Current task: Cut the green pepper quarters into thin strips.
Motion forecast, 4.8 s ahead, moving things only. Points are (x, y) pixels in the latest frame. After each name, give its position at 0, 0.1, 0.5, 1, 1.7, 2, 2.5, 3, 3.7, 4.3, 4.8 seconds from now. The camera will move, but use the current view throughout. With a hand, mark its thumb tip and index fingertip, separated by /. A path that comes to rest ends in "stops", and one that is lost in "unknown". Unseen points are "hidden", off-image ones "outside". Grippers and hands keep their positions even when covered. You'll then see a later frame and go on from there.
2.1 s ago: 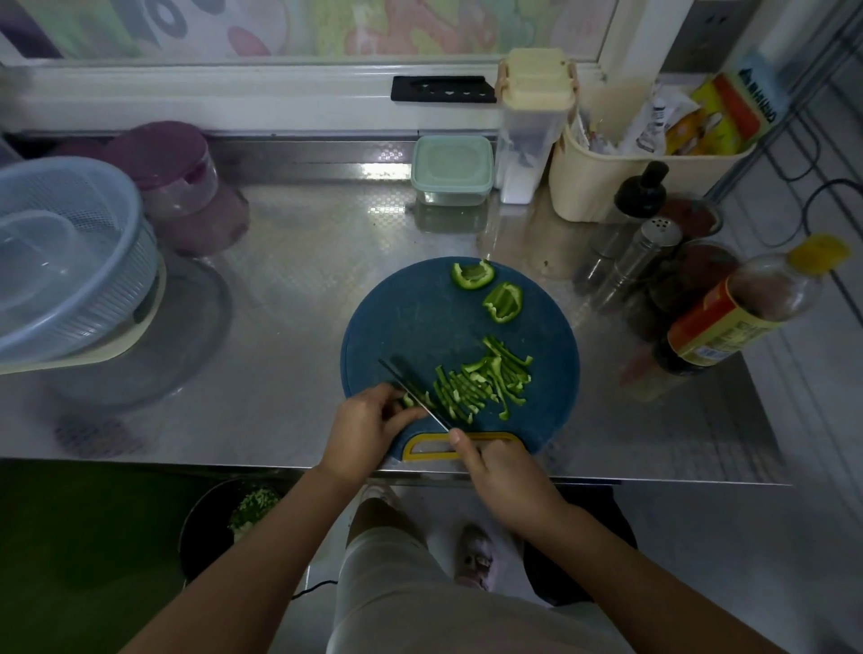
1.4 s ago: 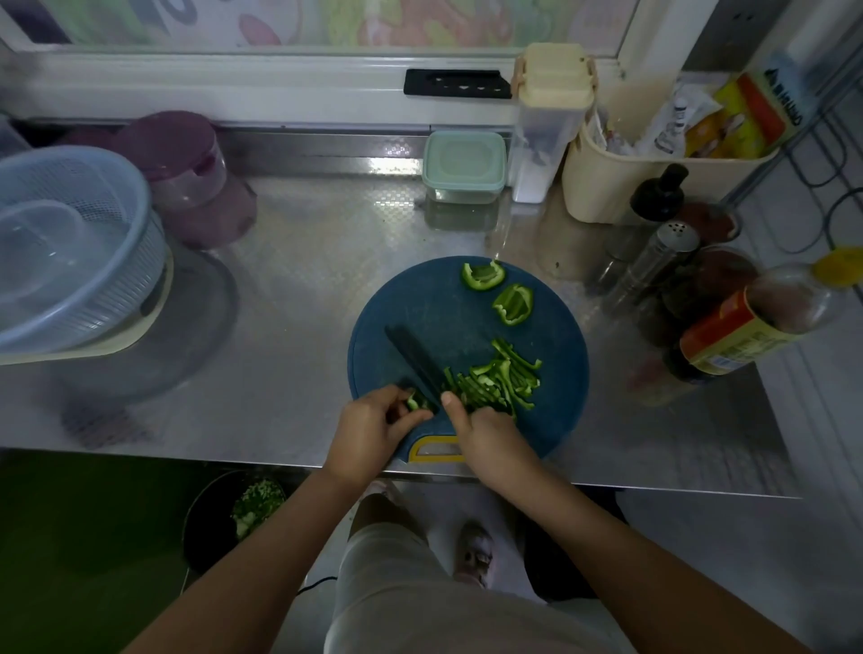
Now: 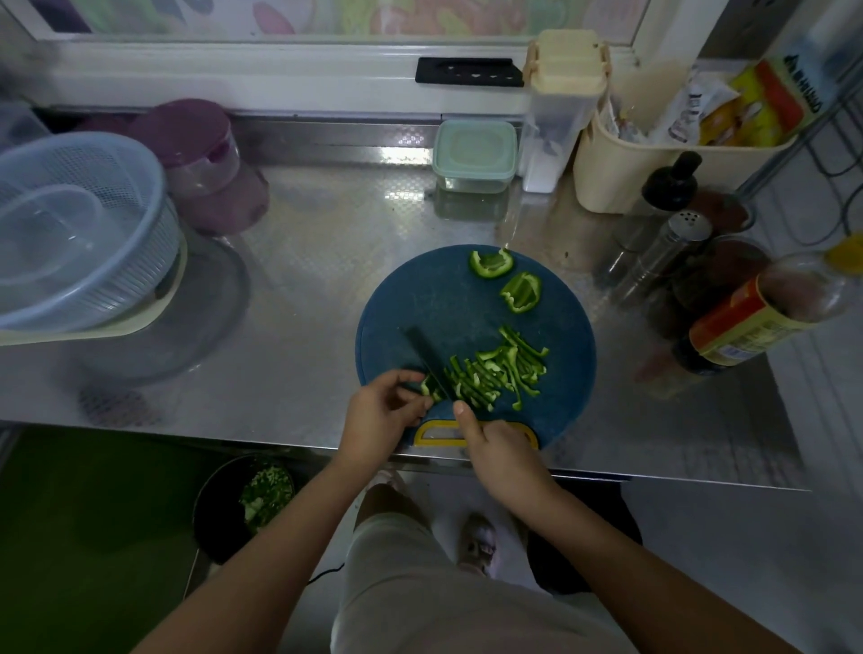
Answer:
black kitchen knife: (446, 386) (445, 383) (450, 391) (440, 407) (441, 406) (441, 405) (442, 404) (440, 396) (466, 369) (434, 408) (448, 401)
left hand: (428, 400)/(425, 381) (428, 402)/(427, 379) (432, 401)/(426, 386) (421, 402)/(422, 393) (423, 402)/(422, 392) (419, 400)/(422, 394) (419, 395)/(418, 397) (426, 397)/(422, 397) (429, 391)/(428, 389) (412, 393)/(418, 396) (418, 396)/(418, 401)
right hand: (460, 402)/(467, 454) (456, 399)/(476, 456) (463, 410)/(478, 456) (473, 429)/(467, 456) (460, 437)/(478, 465) (451, 428)/(480, 458) (452, 427)/(473, 457) (452, 406)/(476, 447) (473, 387)/(491, 449) (457, 444)/(461, 458) (461, 423)/(472, 457)

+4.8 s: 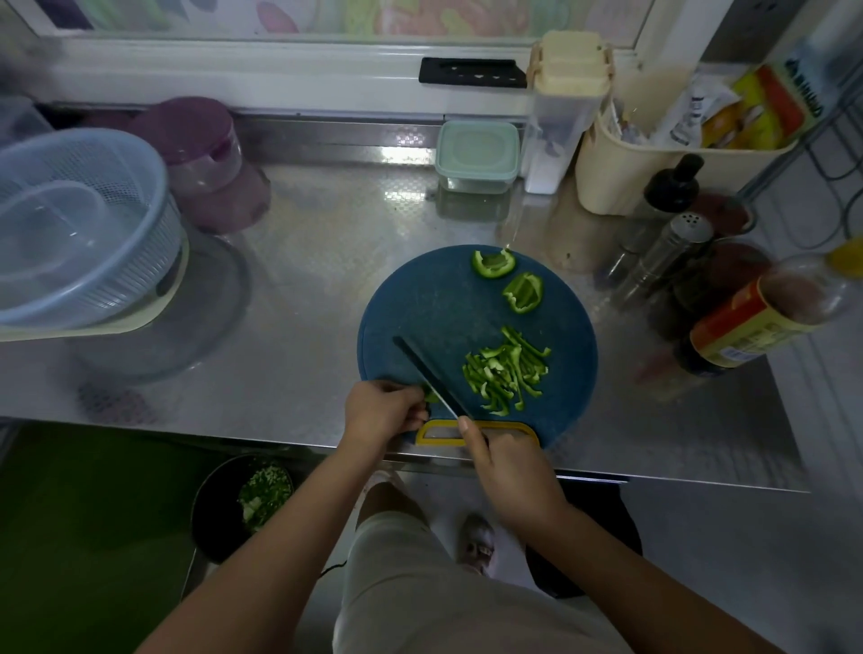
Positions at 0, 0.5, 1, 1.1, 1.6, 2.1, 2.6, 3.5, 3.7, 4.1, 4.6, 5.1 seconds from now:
black kitchen knife: (450, 401) (453, 383) (454, 383) (448, 389) (458, 382) (435, 385) (456, 364) (441, 398) (437, 395) (430, 388) (447, 370) (443, 380)
left hand: (420, 395)/(419, 401) (431, 380)/(428, 380) (426, 377)/(428, 373) (425, 379)/(427, 376) (426, 379)/(428, 376) (422, 381)/(424, 379) (425, 384)/(430, 386) (419, 389)/(425, 392) (421, 390)/(427, 391) (420, 396)/(430, 392) (421, 385)/(428, 393) (421, 381)/(421, 386)
right hand: (463, 422)/(474, 456) (459, 398)/(486, 454) (461, 399)/(479, 460) (464, 402)/(471, 452) (461, 403)/(477, 450) (457, 395)/(449, 408) (464, 375)/(480, 437) (455, 413)/(460, 438) (441, 413)/(458, 456) (430, 399)/(454, 443) (452, 381)/(467, 434) (453, 393)/(475, 453)

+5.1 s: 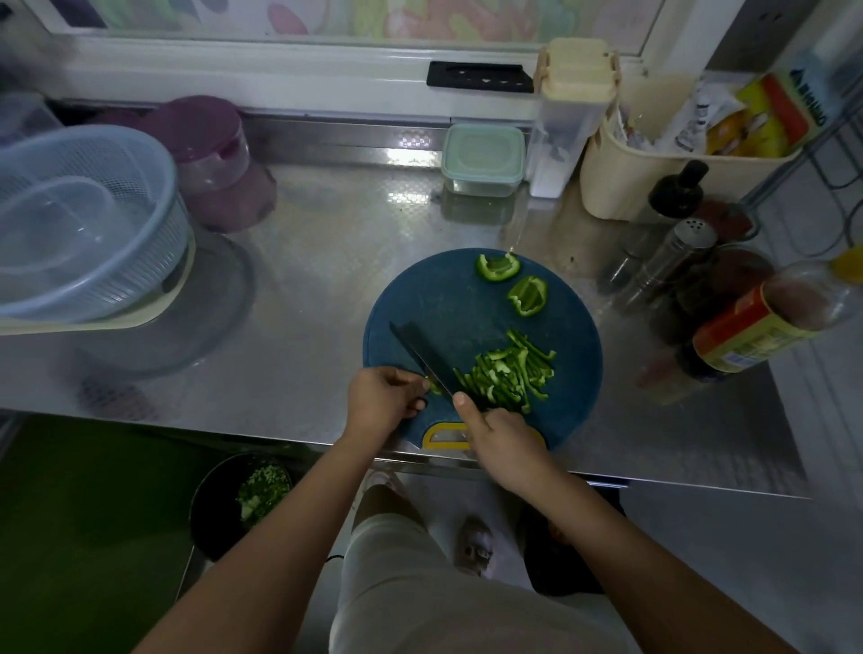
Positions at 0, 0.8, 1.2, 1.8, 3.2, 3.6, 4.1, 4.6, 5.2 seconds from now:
black kitchen knife: (446, 380) (433, 368) (456, 369) (580, 299) (456, 375) (451, 372) (431, 381) stops
green pepper quarter: (499, 267) (499, 267) (499, 267) (499, 267) (406, 357) (415, 355) stops
left hand: (424, 381)/(424, 386) (418, 384)/(421, 386) (421, 382)/(421, 386) (450, 321)/(453, 336) (397, 344)/(400, 338) (413, 354)/(404, 345) (398, 351)/(402, 344) (422, 349)/(406, 344) (424, 352)/(411, 356)
right hand: (457, 393)/(478, 453) (439, 379)/(457, 435) (464, 369)/(478, 429) (579, 294)/(592, 364) (460, 382)/(479, 447) (467, 388)/(456, 434) (429, 417)/(434, 419) (439, 403)/(432, 455) (438, 402)/(428, 451)

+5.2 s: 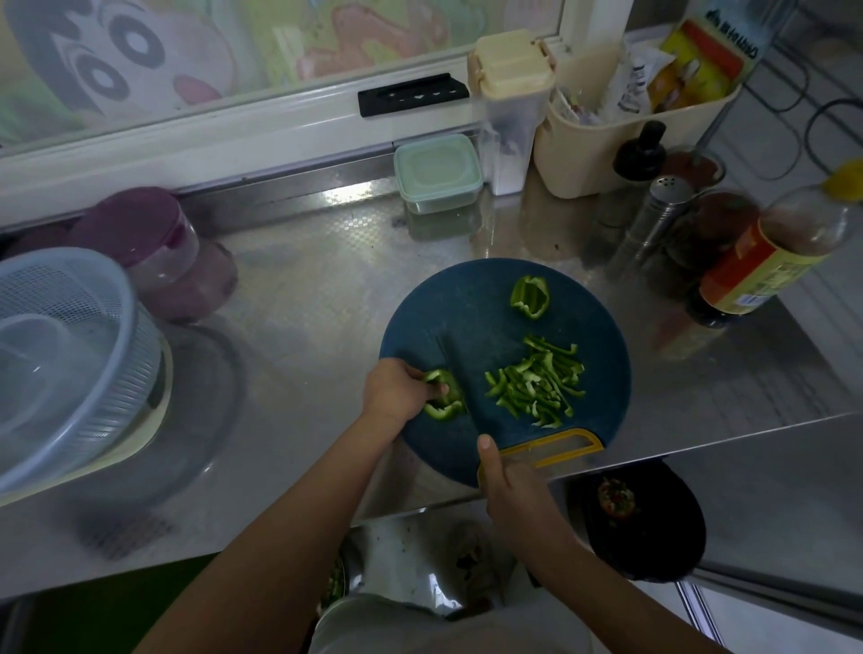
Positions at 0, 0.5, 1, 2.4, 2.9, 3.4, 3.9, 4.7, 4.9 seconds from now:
black kitchen knife: (472, 410) (474, 409) (477, 399) (480, 422) (476, 418) (473, 419) (456, 386) (473, 416) (467, 407)
right hand: (484, 436)/(490, 490) (477, 416)/(479, 462) (484, 377)/(494, 434) (491, 403)/(499, 470) (483, 400)/(498, 465) (479, 403)/(495, 459) (464, 390)/(460, 437) (484, 408)/(505, 467) (480, 400)/(501, 459)

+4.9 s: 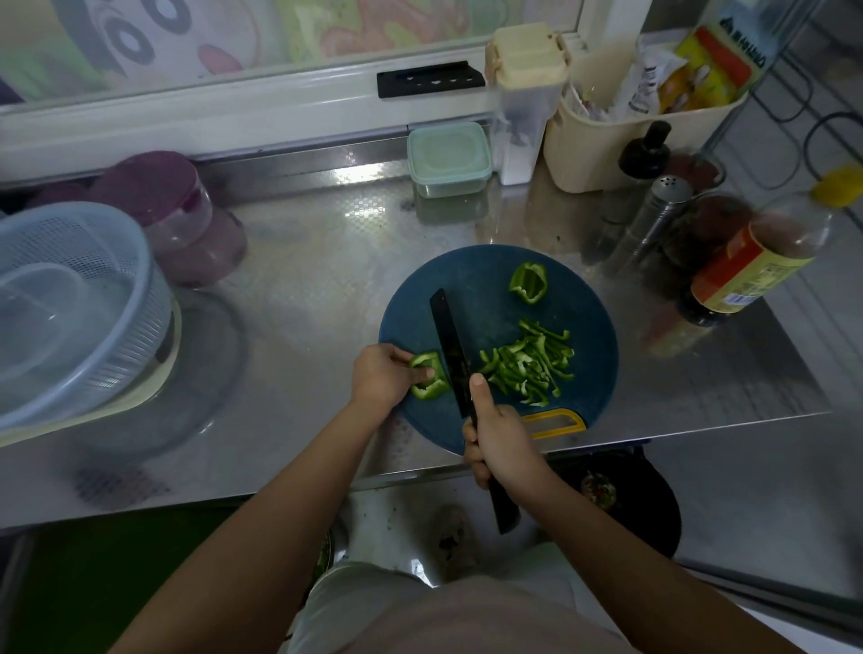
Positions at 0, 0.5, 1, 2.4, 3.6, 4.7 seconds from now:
black kitchen knife: (460, 378) (453, 378) (449, 378) (454, 389) (479, 387) (445, 372)
right hand: (472, 372)/(488, 428) (464, 376)/(479, 431) (460, 377)/(474, 437) (458, 390)/(479, 452) (489, 374)/(496, 430) (454, 370)/(466, 427)

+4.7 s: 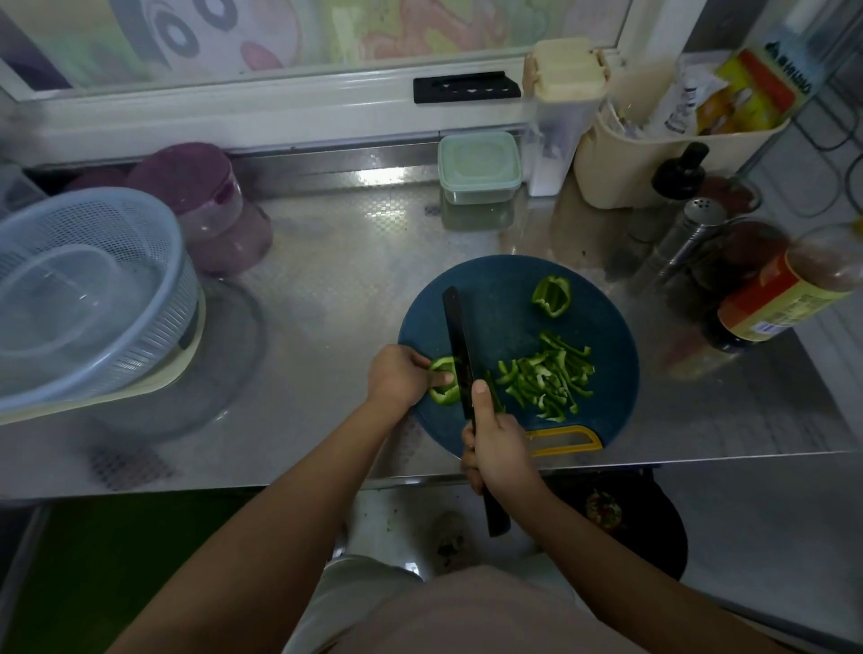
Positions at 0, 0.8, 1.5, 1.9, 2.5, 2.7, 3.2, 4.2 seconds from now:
black kitchen knife: (465, 380) (470, 393) (474, 411) (473, 410) (466, 390) (460, 365) (484, 389) (477, 389)
right hand: (474, 379)/(483, 437) (477, 402)/(491, 467) (481, 418)/(483, 494) (479, 415)/(486, 490) (469, 390)/(471, 449) (469, 367)/(461, 417) (496, 385)/(506, 441) (483, 396)/(503, 458)

